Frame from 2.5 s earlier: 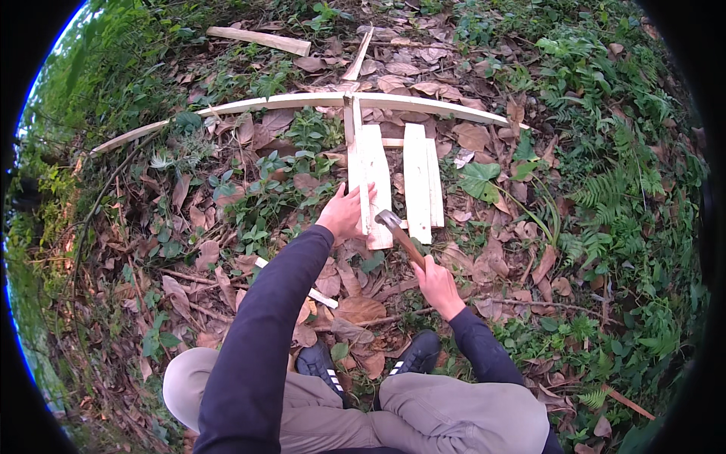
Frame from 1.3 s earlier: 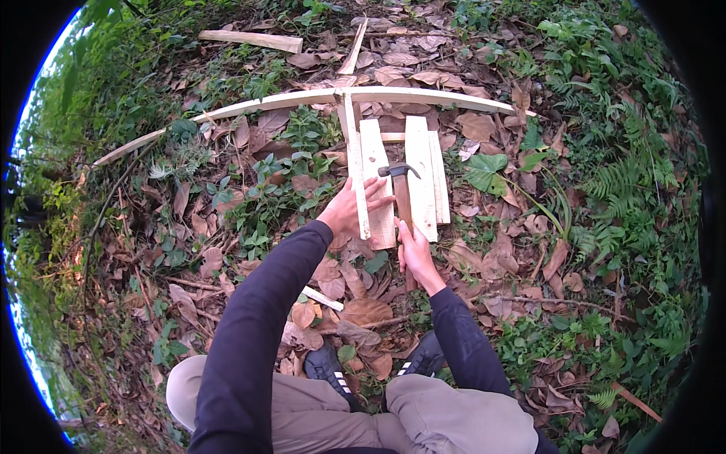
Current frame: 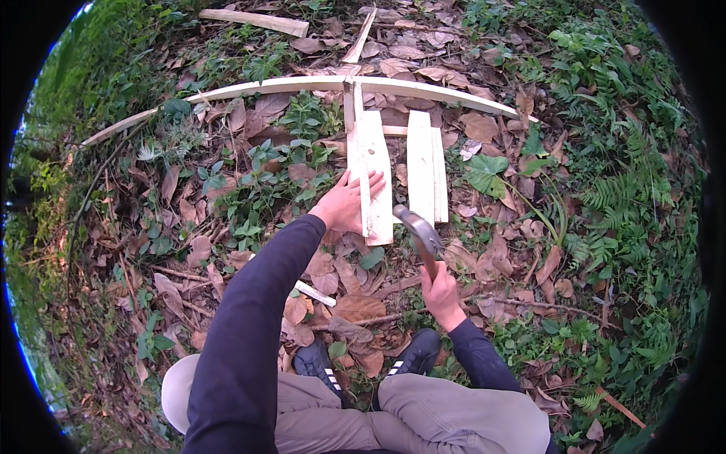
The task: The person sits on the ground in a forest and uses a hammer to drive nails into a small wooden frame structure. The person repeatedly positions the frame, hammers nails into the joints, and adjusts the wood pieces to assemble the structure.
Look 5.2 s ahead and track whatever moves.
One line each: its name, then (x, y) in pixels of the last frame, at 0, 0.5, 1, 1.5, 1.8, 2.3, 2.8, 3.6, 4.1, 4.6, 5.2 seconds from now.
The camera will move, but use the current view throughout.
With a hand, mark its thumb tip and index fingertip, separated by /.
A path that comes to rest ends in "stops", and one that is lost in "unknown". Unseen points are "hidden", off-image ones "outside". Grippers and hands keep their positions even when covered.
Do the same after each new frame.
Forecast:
claw hammer with wooden handle: (427, 250) (411, 230) (436, 258) (403, 237) (406, 231) (419, 244) (405, 242) (405, 235) (423, 235) (399, 234) (452, 234)
right hand: (421, 266)/(432, 264) (416, 254)/(427, 255) (422, 265)/(433, 265) (418, 260)/(430, 260) (417, 253)/(429, 254) (421, 263)/(431, 263) (418, 262)/(429, 261) (415, 255)/(427, 258) (417, 256)/(430, 257) (414, 257)/(426, 257) (454, 252)/(455, 267)

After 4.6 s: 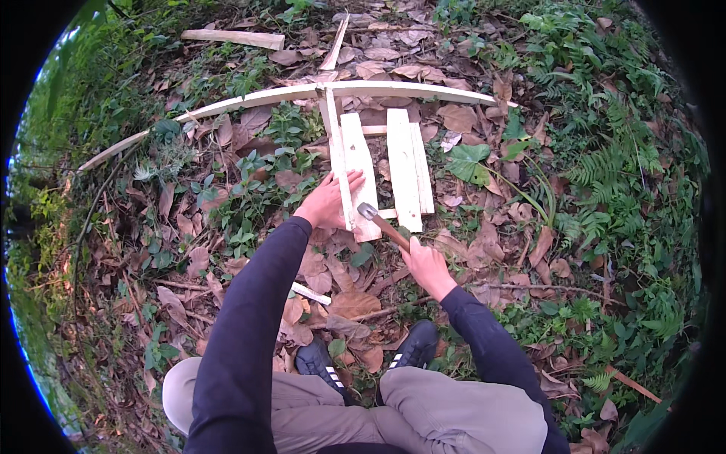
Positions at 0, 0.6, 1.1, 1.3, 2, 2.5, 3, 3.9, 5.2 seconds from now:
claw hammer with wooden handle: (389, 230) (442, 227) (469, 205) (460, 230) (461, 222) (459, 222) (457, 214) (500, 221) hidden
small wooden plank frame: (380, 169) (380, 169) (380, 169) (380, 169) (386, 168) (377, 170) (390, 168) (379, 167) (415, 103)
left hand: (362, 234)/(369, 177) (285, 213)/(284, 187) (325, 190)/(322, 182) (341, 174)/(347, 165) (362, 176)/(379, 169) (359, 181)/(372, 180) (308, 109)/(344, 128) (420, 181)/(376, 163) (393, 65)/(391, 77)
right hand: (405, 252)/(417, 251) (445, 244)/(447, 259) (506, 219)/(506, 199) (497, 239)/(495, 221) (494, 229)/(489, 222) (486, 242)/(492, 222) (485, 214)/(481, 207) (525, 222)/(524, 220) (502, 195)/(496, 193)

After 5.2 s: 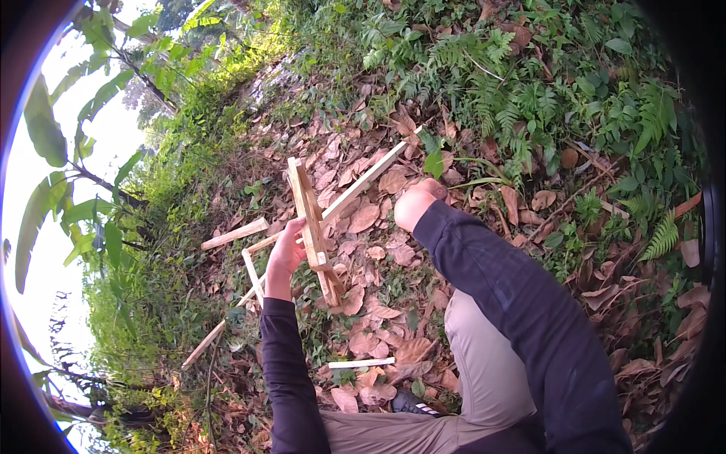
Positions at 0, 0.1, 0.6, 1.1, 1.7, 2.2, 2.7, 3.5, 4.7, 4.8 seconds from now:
claw hammer with wooden handle: hidden hidden (427, 238) (433, 234) (433, 232) (439, 232) (435, 232) (446, 225) (429, 218) (428, 220)
small wooden plank frame: (312, 235) (304, 237) (287, 262) (308, 263) (302, 275) (308, 294) (319, 292) (358, 276) (368, 286) (368, 286)
left hand: (301, 216)/(313, 216) (283, 221)/(299, 219) (248, 241)/(282, 237) (275, 260)/(299, 254) (236, 292)/(290, 264) (247, 296)/(296, 281) (261, 285)/(301, 272) (388, 308)/(363, 278) (398, 235)/(393, 236) (390, 223)/(388, 223)
right hand: (420, 218)/(423, 217) (414, 220)/(418, 219) (430, 221)/(426, 211) (442, 218)/(435, 210) (442, 214)/(434, 207) (448, 219)/(445, 208) (448, 231)/(450, 209) (460, 213)/(458, 203) (450, 219)/(453, 199) (449, 219)/(450, 200)

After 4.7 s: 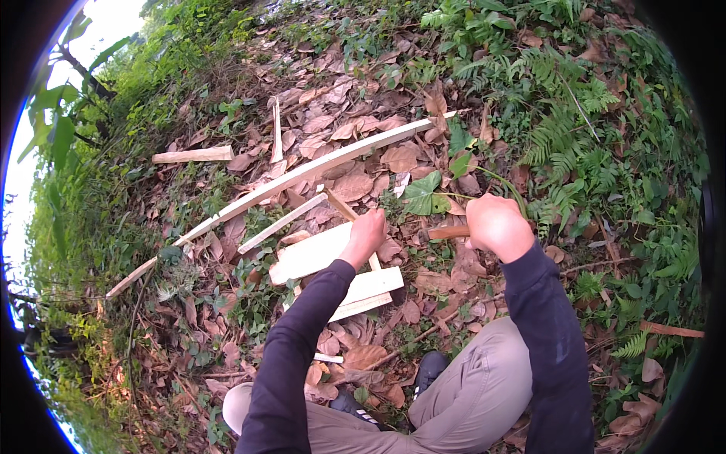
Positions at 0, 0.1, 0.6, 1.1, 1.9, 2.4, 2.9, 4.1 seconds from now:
claw hammer with wooden handle: (449, 233) (448, 235) (467, 232) (457, 228) (424, 236) (414, 270) (387, 253) (393, 252)
small metal nail: hidden hidden hidden (385, 169) (346, 262) (317, 278) (329, 255) (366, 229)
left hand: (388, 222)/(382, 221) (381, 203)/(378, 202) (390, 182)/(389, 176) (392, 185)/(386, 175) (341, 264)/(346, 264) (313, 278)/(313, 281) (327, 256)/(326, 253) (365, 236)/(365, 229)
right hand: (474, 246)/(484, 224) (473, 246)/(481, 224) (485, 245)/(492, 229) (475, 225)/(475, 225) (445, 246)/(458, 225) (419, 284)/(433, 289) (395, 274)/(406, 278) (399, 270)/(409, 279)

